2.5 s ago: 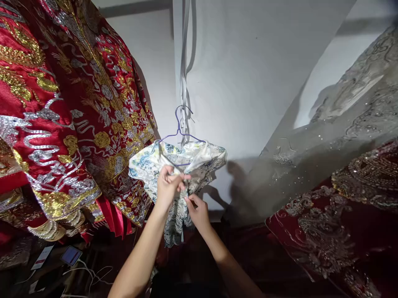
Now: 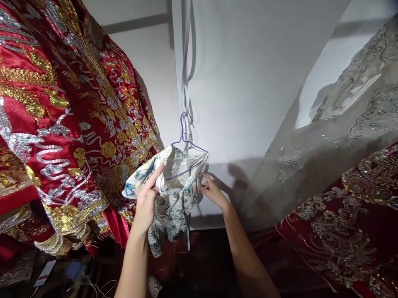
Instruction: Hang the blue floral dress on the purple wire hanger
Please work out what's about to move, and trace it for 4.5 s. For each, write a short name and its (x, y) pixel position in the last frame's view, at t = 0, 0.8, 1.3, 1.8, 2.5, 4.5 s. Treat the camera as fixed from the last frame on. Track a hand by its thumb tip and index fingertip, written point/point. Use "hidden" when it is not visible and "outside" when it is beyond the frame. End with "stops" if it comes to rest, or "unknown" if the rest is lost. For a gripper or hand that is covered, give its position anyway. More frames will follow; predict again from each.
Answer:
blue floral dress: (171, 190) (183, 195) (175, 210) (190, 214) (186, 212) (191, 187)
left hand: (159, 186)/(165, 168) (164, 179)/(161, 161) (154, 194)/(149, 184) (187, 214)/(188, 210) (163, 206)/(154, 218) (168, 155)/(167, 149)

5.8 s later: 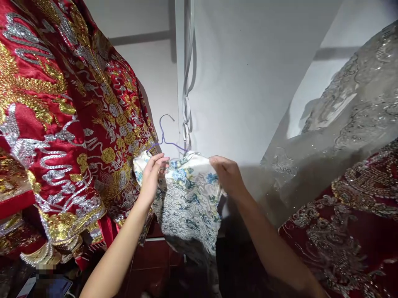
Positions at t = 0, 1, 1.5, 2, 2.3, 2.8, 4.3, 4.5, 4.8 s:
blue floral dress: (187, 199) (197, 210) (191, 209) (185, 190) (187, 195) (192, 195) (200, 207) (203, 232) (206, 244)
purple wire hanger: (165, 147) (202, 160) (190, 155) stops
left hand: (160, 158)/(163, 154) (150, 186)/(155, 180) (179, 190)/(176, 197) (186, 204)/(185, 212) (186, 212)/(187, 209) (198, 219)/(197, 223) (183, 204)/(182, 209) (198, 203)/(199, 206) (209, 210)/(211, 205)
right hand: (211, 158)/(214, 171) (245, 178)/(242, 180) (232, 168)/(229, 170) (190, 209)/(190, 213) (191, 214)/(194, 220) (200, 194)/(200, 202) (202, 209)/(204, 219) (204, 227)/(204, 230) (196, 227)/(191, 213)

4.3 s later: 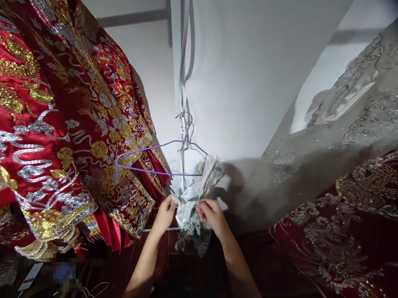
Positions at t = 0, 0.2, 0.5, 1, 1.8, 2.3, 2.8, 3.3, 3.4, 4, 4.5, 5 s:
blue floral dress: (196, 203) (198, 228) (199, 242) (192, 220) (180, 195) (201, 198) (194, 205) (191, 217) (185, 253) (172, 211) (192, 212) (187, 189)
purple wire hanger: (177, 152) (177, 152) (177, 152) (177, 152) (198, 151) (190, 147) (186, 147) (176, 164) (175, 182) (165, 146) (180, 149) (180, 149)
left hand: (178, 200)/(178, 205) (194, 200)/(195, 203) (204, 208)/(206, 202) unknown
right hand: (198, 205)/(199, 216) (199, 223)/(200, 225) (190, 224)/(186, 209) (203, 166)/(201, 162) (199, 190)/(196, 178) (246, 169)/(247, 168) unknown

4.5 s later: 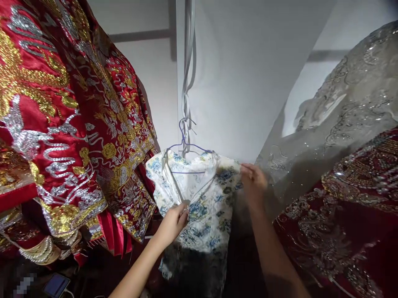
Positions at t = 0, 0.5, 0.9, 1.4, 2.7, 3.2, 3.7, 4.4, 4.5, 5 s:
blue floral dress: (196, 211) (190, 189) (186, 196) (191, 203) (199, 196) (168, 192) (166, 209) (191, 238) (192, 235) (197, 222)
left hand: (189, 211)/(190, 218) (200, 214)/(202, 217) (192, 172)/(193, 170) (190, 160)/(189, 161) (176, 159)/(172, 162) (157, 156)/(153, 157) (149, 172)/(144, 176) (191, 216)/(192, 213) (183, 210)/(186, 199) (175, 219)/(168, 222)
right hand: (243, 171)/(243, 171) (197, 218)/(195, 217) (199, 219)/(199, 222) (198, 167)/(195, 156) unknown

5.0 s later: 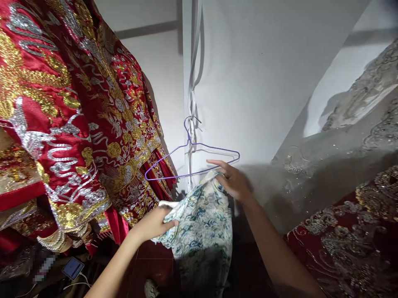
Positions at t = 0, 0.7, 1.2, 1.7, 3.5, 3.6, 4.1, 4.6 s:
blue floral dress: (200, 228) (185, 203) (187, 203) (186, 205) (188, 205) (188, 204) (200, 203) (197, 197)
purple wire hanger: (191, 155) (191, 155) (201, 158) (189, 155) (188, 150) stops
left hand: (177, 222)/(171, 224) (162, 188)/(152, 195) (163, 178)/(161, 180) (167, 160)/(174, 153) (158, 149)/(160, 151) (158, 149)/(160, 152) (165, 151)/(168, 156) (161, 157)/(164, 160)
right hand: (217, 176)/(207, 164) (213, 179)/(217, 184) (216, 177)/(226, 182) (226, 178)/(237, 153) unknown

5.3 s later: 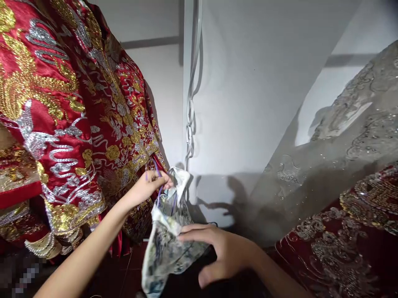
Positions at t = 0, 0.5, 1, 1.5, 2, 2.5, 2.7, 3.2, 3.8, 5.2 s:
blue floral dress: (169, 236) (184, 230) (193, 208) (195, 199) (186, 190) (193, 202) (195, 203) (198, 200) (185, 194) (197, 228)
purple wire hanger: (162, 186) (172, 183) (189, 148) (195, 155) stops
left hand: (169, 175)/(172, 182) (162, 175)/(162, 161) (181, 201)/(177, 194) (183, 189)/(182, 198) (184, 199)/(185, 207) (197, 215)/(196, 210) (203, 218)/(201, 215) (200, 219)/(198, 223) (188, 165)/(191, 161) (196, 211)/(196, 218)
right hand: (203, 277)/(181, 230) (225, 196)/(219, 197) unknown

